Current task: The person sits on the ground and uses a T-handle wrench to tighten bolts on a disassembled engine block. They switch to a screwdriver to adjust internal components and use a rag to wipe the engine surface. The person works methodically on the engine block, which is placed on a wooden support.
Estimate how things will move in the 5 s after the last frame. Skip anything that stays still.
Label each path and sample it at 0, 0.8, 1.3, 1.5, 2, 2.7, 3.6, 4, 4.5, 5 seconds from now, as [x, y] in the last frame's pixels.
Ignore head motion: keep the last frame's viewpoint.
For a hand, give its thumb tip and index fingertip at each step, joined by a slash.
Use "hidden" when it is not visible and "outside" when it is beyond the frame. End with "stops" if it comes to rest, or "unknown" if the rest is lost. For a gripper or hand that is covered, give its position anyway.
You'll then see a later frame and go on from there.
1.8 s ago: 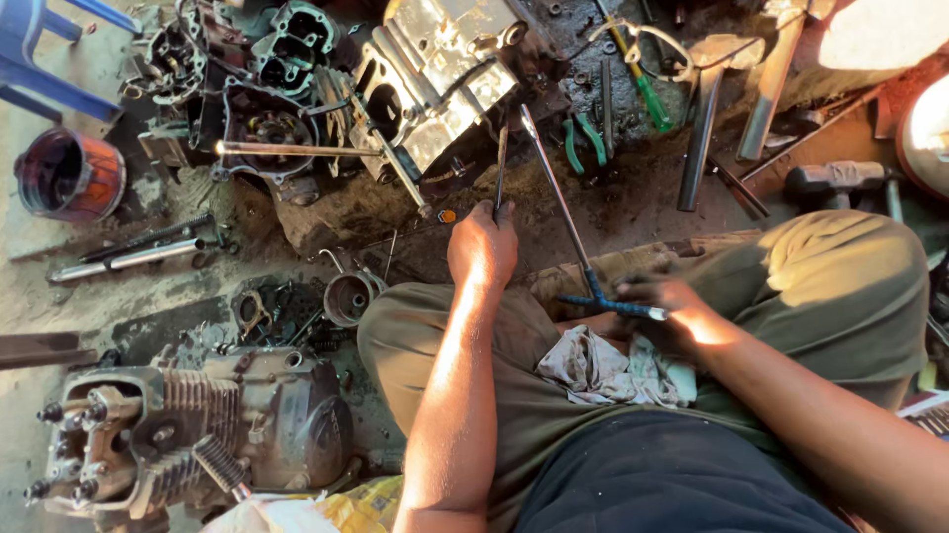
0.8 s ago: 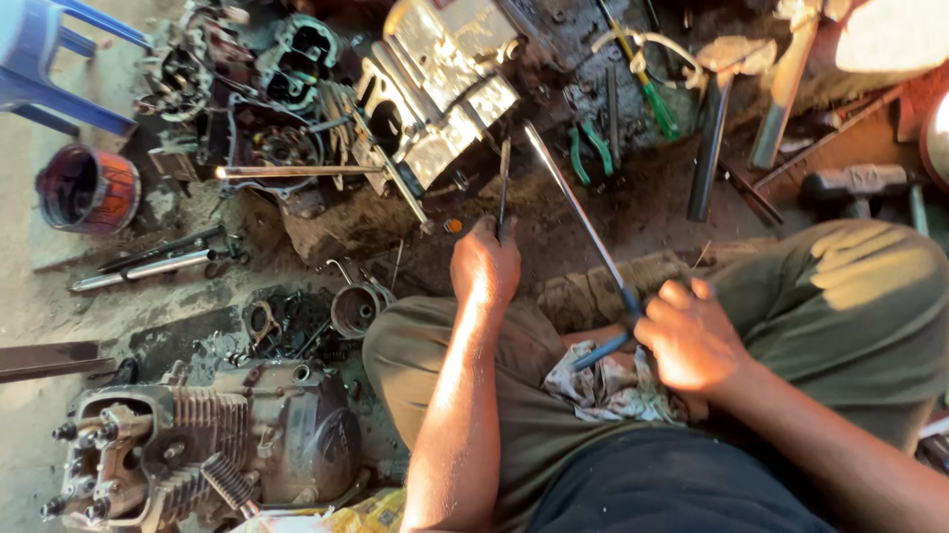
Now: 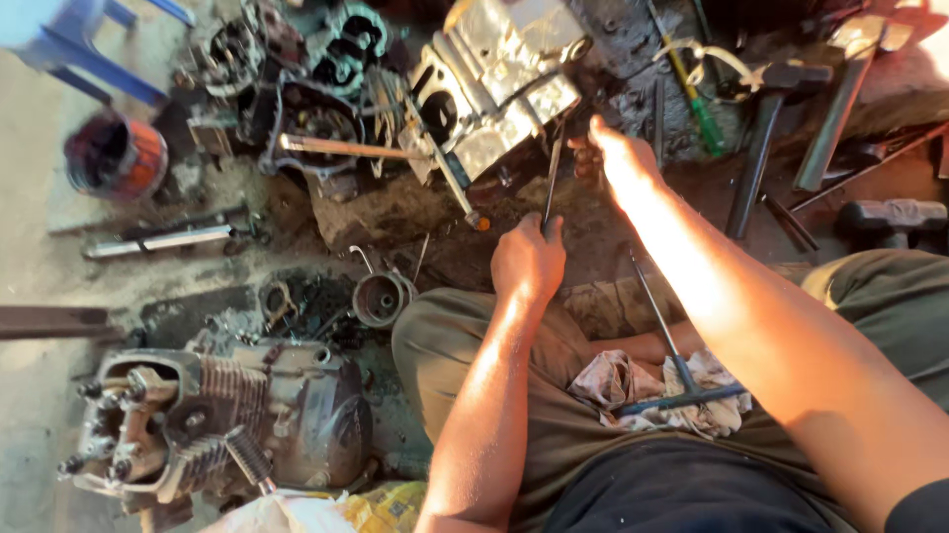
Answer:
green-handled screwdriver with yellow shaft: [688, 84] [688, 84] [688, 84] [688, 84] [688, 84] [688, 84] [681, 84] [711, 186] [668, 228] [672, 223]
right hand: [595, 119]/[577, 142] [574, 127]/[568, 135] [658, 158]/[673, 151] [685, 118]/[688, 110] [672, 109]/[685, 101] [725, 109]/[726, 103] [701, 132]/[708, 110] [728, 225]/[721, 229] [681, 269]/[675, 245] [687, 261]/[678, 238]

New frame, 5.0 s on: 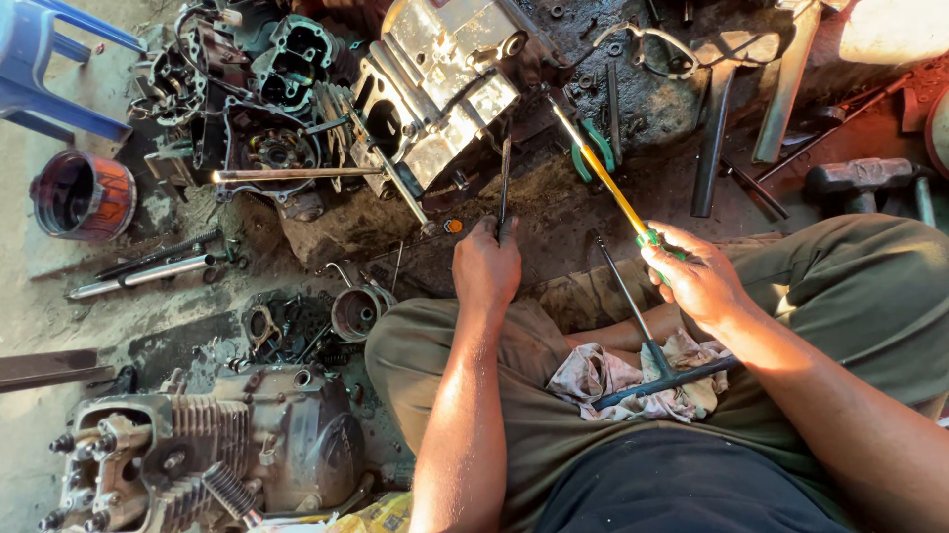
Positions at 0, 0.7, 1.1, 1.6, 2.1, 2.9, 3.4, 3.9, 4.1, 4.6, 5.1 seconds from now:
green-handled screwdriver with yellow shaft: [630, 216] [636, 212] [643, 201] [638, 203] [645, 190] [627, 206] [629, 201] [642, 205] [643, 200] [635, 207] [637, 205]
left hand: [511, 217]/[491, 217] [509, 215]/[491, 217] [514, 214]/[495, 214] [512, 212]/[499, 216] [516, 214]/[503, 220] [521, 220]/[514, 233] [519, 219]/[511, 228] [512, 213]/[504, 221] [511, 214]/[501, 219] stops
right hand: [648, 253]/[641, 230] [679, 239]/[655, 236] [685, 230]/[665, 219] [678, 223]/[649, 236] [664, 215]/[699, 216] [668, 221]/[675, 238] [685, 212]/[692, 207] [677, 230]/[666, 222] [699, 215]/[694, 197] [681, 236]/[679, 214] [678, 241]/[676, 219]

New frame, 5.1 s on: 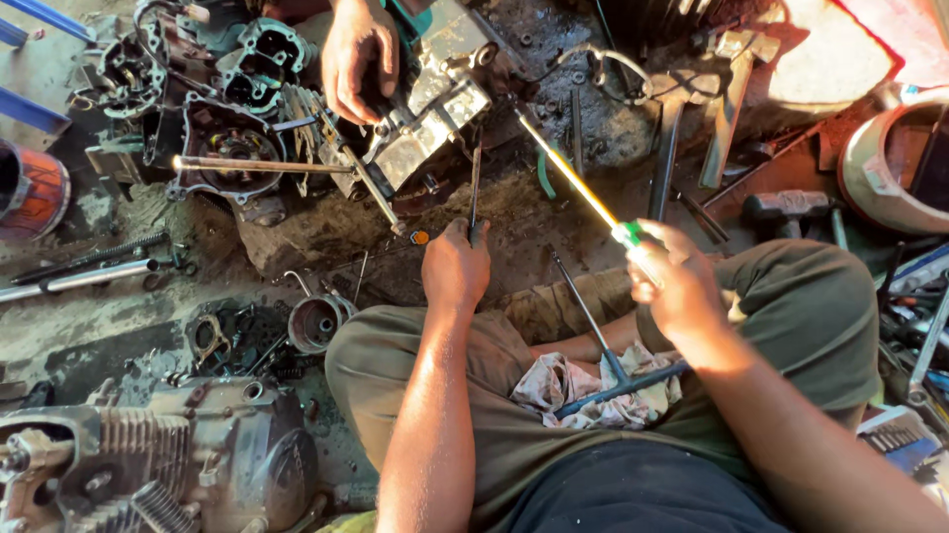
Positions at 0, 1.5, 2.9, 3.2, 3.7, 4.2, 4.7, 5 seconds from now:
left hand: [483, 222]/[469, 231] [481, 224]/[461, 228] [476, 223]/[464, 234] [475, 223]/[465, 233] [475, 221]/[465, 233] [473, 223]/[458, 229] [470, 223]/[454, 227] [469, 222]/[448, 224]
right hand: [642, 253]/[639, 232] [677, 242]/[650, 244] [685, 240]/[656, 252] [675, 246]/[665, 249] [678, 242]/[644, 259] [668, 239]/[655, 251] [673, 240]/[655, 248] [669, 248]/[661, 250]

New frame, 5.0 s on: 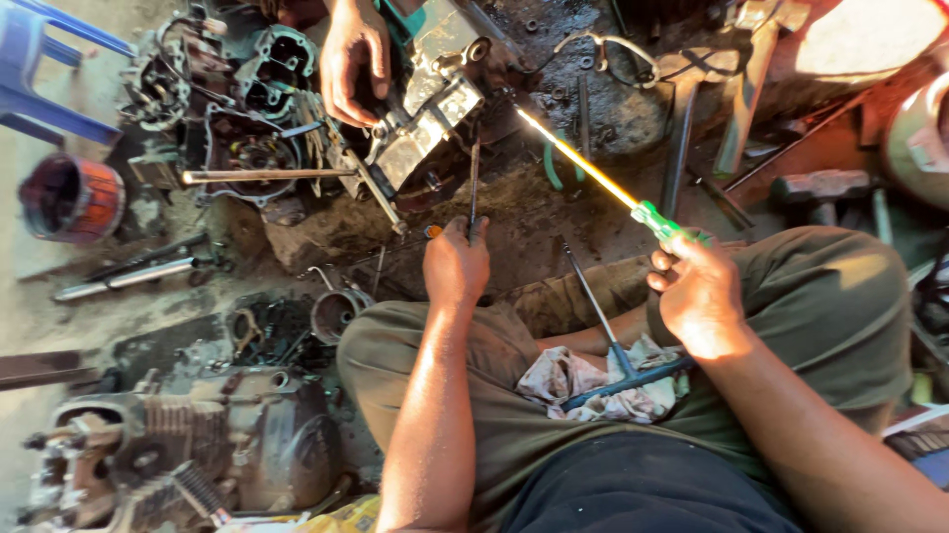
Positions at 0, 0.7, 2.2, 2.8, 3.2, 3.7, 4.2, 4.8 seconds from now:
left hand: [482, 216]/[464, 218] [488, 219]/[472, 227] [489, 223]/[462, 222] [497, 221]/[480, 228] [485, 207]/[470, 214] stops
right hand: [691, 237]/[682, 240] [693, 242]/[678, 249] [702, 239]/[682, 245] [715, 233]/[685, 242] [703, 213]/[681, 243] [707, 221]/[685, 226] [709, 218]/[672, 223] [694, 223]/[674, 229]

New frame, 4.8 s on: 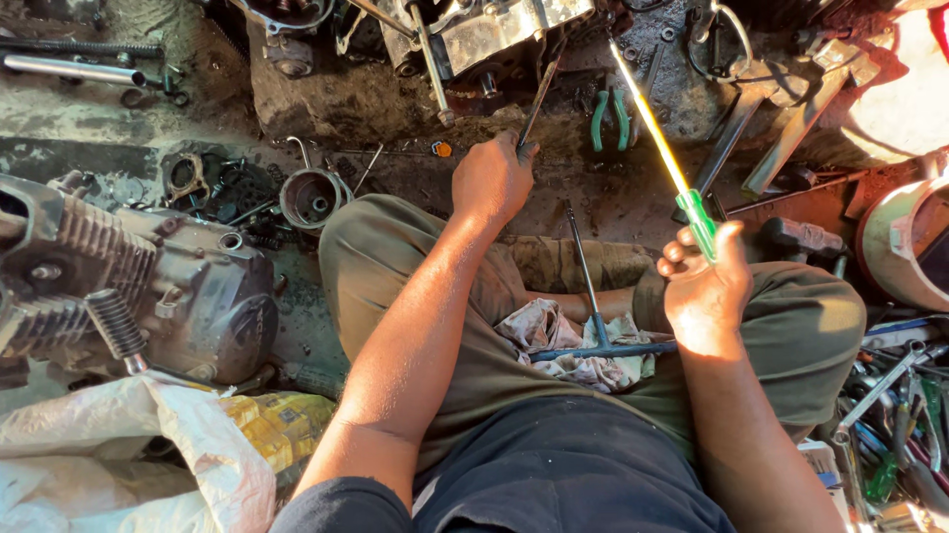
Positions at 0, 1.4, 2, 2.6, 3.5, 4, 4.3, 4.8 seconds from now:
green-handled screwdriver with yellow shaft: [678, 178] [677, 177] [644, 186] [680, 192] [714, 123] [674, 84] stops
left hand: [534, 145]/[516, 145] [532, 146]/[515, 151] [534, 144]/[515, 150] [530, 149]/[512, 158] [534, 150]/[516, 163] [538, 145]/[520, 162] stops
right hand: [739, 232]/[711, 233] [726, 230]/[706, 231] [691, 220]/[658, 225] [665, 226]/[667, 221] [710, 159]/[726, 139] [573, 66]/[607, 45] [581, 60]/[605, 52] [575, 59]/[603, 42]

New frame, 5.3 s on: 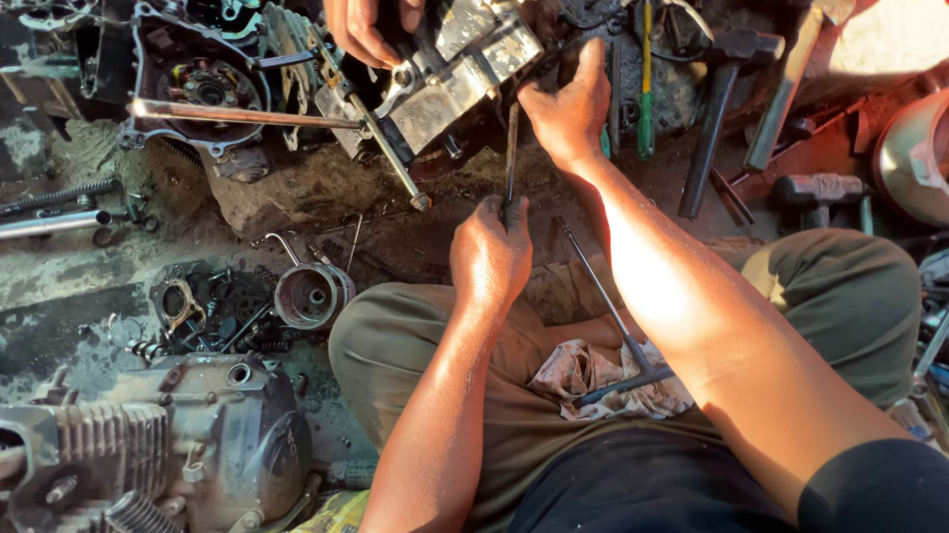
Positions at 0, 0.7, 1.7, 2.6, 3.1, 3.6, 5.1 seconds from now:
dark flat screwdriver: [510, 157] [513, 159] [513, 163] [509, 160] [511, 164] [543, 158] [577, 178]
stained white rag: [608, 379] [608, 379] [608, 379] [608, 379] [608, 379] [608, 379] [716, 373]
left hand: [522, 198]/[512, 215] [528, 198]/[513, 217] [529, 201]/[511, 217] [528, 200]/[510, 224] [528, 202]/[509, 220] [548, 219]/[520, 224] [565, 232]/[538, 228]
right hand: [529, 77]/[563, 51] [529, 88]/[570, 60] [534, 86]/[581, 53] [524, 84]/[569, 46] [595, 135]/[606, 120] [630, 270]/[631, 236] [736, 345]/[752, 334]

